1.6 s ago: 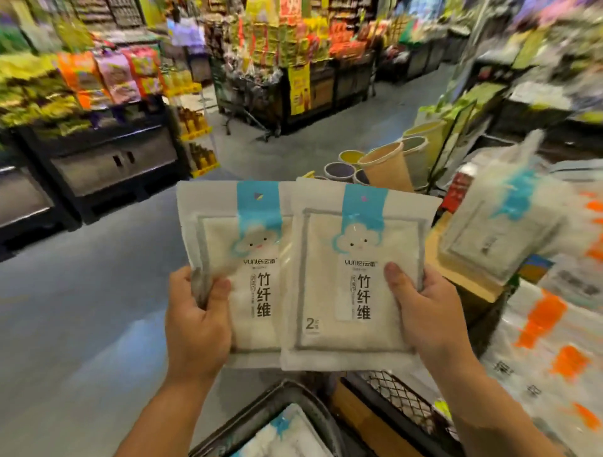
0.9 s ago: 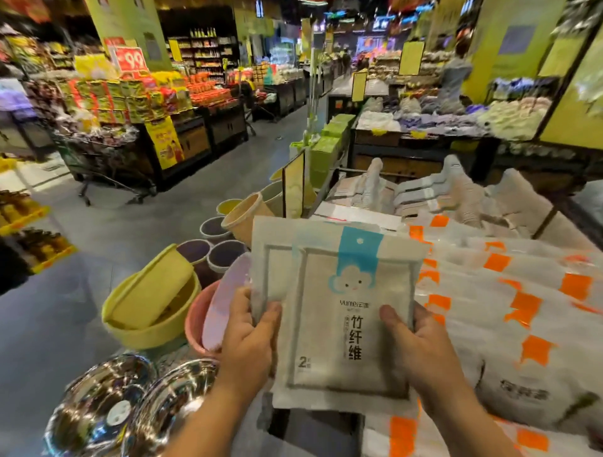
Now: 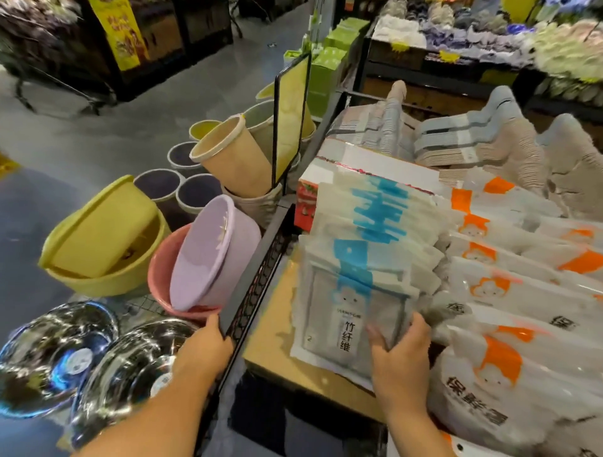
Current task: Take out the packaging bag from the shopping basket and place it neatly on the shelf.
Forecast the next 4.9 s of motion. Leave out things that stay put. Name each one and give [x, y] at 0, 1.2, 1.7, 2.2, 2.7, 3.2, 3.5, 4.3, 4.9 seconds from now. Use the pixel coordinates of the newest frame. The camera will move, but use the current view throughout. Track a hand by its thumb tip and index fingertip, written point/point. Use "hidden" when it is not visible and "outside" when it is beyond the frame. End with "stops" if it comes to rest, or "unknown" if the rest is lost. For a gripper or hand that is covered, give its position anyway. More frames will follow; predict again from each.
white and blue cloth packet: [352, 316] [342, 298] [352, 290] [356, 284] [354, 267] [354, 267] hidden hidden hidden
left hand: [227, 337]/[220, 314] [226, 340]/[218, 334] [226, 338]/[218, 334] [224, 339]/[218, 331] [193, 418]/[173, 415] outside outside outside outside
right hand: [370, 325]/[405, 309] [337, 305]/[385, 339] [363, 286]/[346, 291] [343, 316]/[342, 319] [275, 385]/[284, 360] outside outside outside outside

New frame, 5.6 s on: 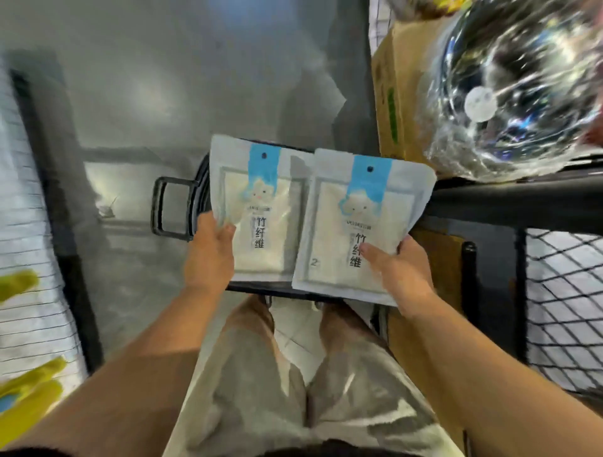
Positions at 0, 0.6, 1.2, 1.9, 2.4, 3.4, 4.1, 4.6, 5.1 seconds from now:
white and blue cloth packet: [360, 226] outside hidden hidden outside outside outside stops

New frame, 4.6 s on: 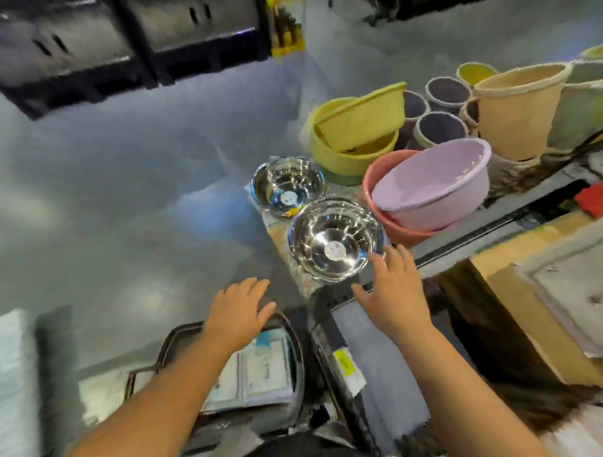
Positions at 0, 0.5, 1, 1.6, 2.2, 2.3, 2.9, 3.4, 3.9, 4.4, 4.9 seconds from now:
white and blue cloth packet: [224, 382] [224, 382] [224, 382] [219, 371] [192, 378] [181, 371] [48, 322] [195, 213] outside outside [583, 228]
white and blue cloth packet: [266, 366] [266, 366] [266, 366] [270, 360] [252, 364] [237, 363] [199, 302] [428, 319] outside outside outside
left hand: [274, 301]/[265, 281] [128, 369]/[123, 350] [186, 379]/[180, 364] [211, 389]/[187, 376] [176, 386]/[171, 390] [163, 379]/[159, 382] [18, 341]/[8, 343] [146, 208]/[116, 191] outside outside [457, 244]/[447, 236]
right hand: [353, 287]/[374, 259] [233, 330]/[239, 299] [258, 370]/[260, 349] [270, 377]/[289, 355] [265, 363]/[261, 361] [252, 360]/[248, 356] [217, 317]/[215, 308] [485, 407]/[490, 369] outside outside outside

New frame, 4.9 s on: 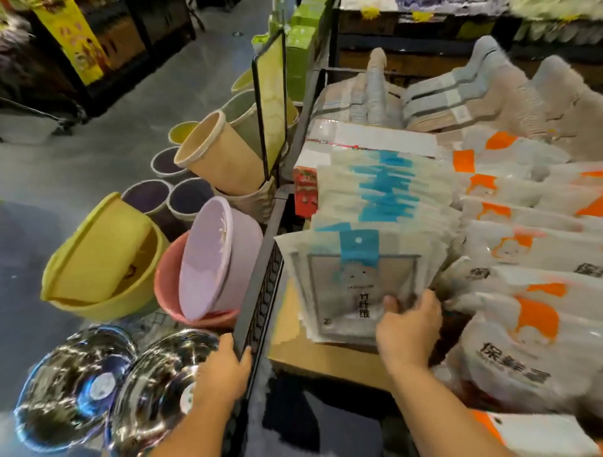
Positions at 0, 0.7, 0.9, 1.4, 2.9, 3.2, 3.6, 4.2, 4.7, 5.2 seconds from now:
white and blue cloth packet: [363, 287] [354, 301] [359, 299] stops
left hand: [249, 348]/[236, 346] [248, 349]/[238, 351] [248, 348]/[239, 349] [248, 348]/[238, 350] outside outside outside outside outside unknown
right hand: [388, 298]/[404, 296] [320, 365]/[323, 354] [307, 363]/[321, 323] [313, 374]/[327, 336] outside outside outside outside outside outside

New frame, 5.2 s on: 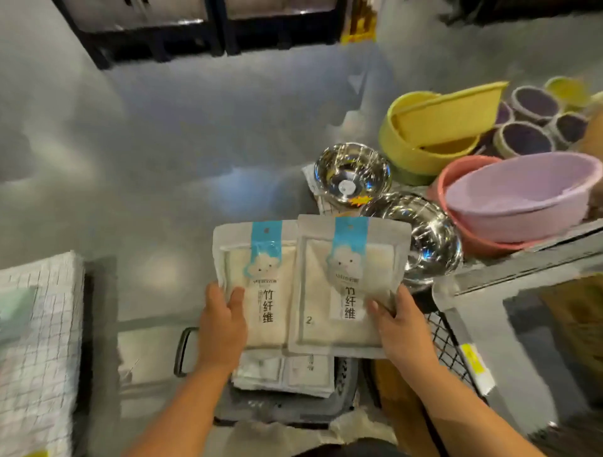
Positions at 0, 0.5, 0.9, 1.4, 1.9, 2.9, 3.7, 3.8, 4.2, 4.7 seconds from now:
white and blue cloth packet: [256, 285] [407, 144] outside outside hidden hidden hidden hidden hidden hidden
white and blue cloth packet: [349, 285] [555, 215] outside outside outside outside outside outside outside outside
left hand: [239, 287]/[232, 288] [397, 127]/[367, 142] outside outside outside [582, 257]/[579, 252] [577, 257]/[576, 249] [576, 257]/[574, 249] [562, 265]/[552, 254] [417, 266]/[387, 243]
right hand: [371, 300]/[375, 287] outside outside outside outside outside outside outside outside [558, 293]/[577, 281]

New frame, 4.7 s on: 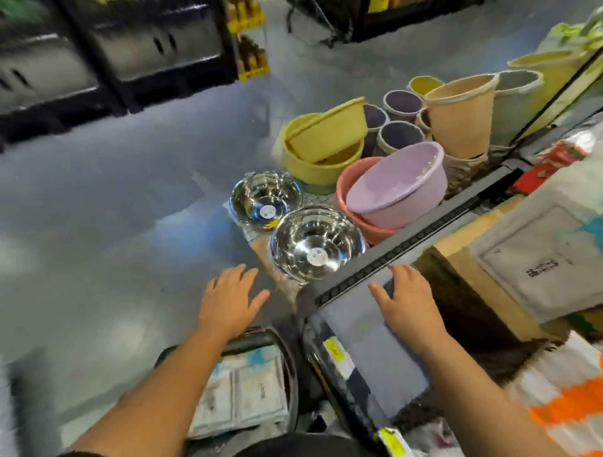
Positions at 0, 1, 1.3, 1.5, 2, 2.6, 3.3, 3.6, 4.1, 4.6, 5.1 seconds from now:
white and blue cloth packet: [215, 398] [215, 398] [215, 398] [215, 398] [209, 397] [177, 405] [62, 293] [177, 223] [570, 111] [572, 188] hidden
white and blue cloth packet: [260, 387] [260, 387] [260, 387] [260, 387] [267, 379] [226, 371] [173, 305] [308, 291] outside outside [547, 257]
left hand: [263, 290]/[251, 273] [151, 405]/[138, 386] [193, 407]/[181, 391] [205, 407]/[189, 395] [192, 408]/[185, 409] [144, 417]/[139, 416] outside [102, 224]/[71, 222] outside outside [448, 223]/[436, 212]
right hand: [369, 281]/[390, 264] [233, 385]/[237, 357] [252, 394]/[258, 370] [255, 395]/[268, 368] [269, 384]/[277, 380] [234, 365]/[234, 371] [203, 307]/[199, 303] [348, 305]/[355, 288] outside outside [583, 268]/[579, 276]

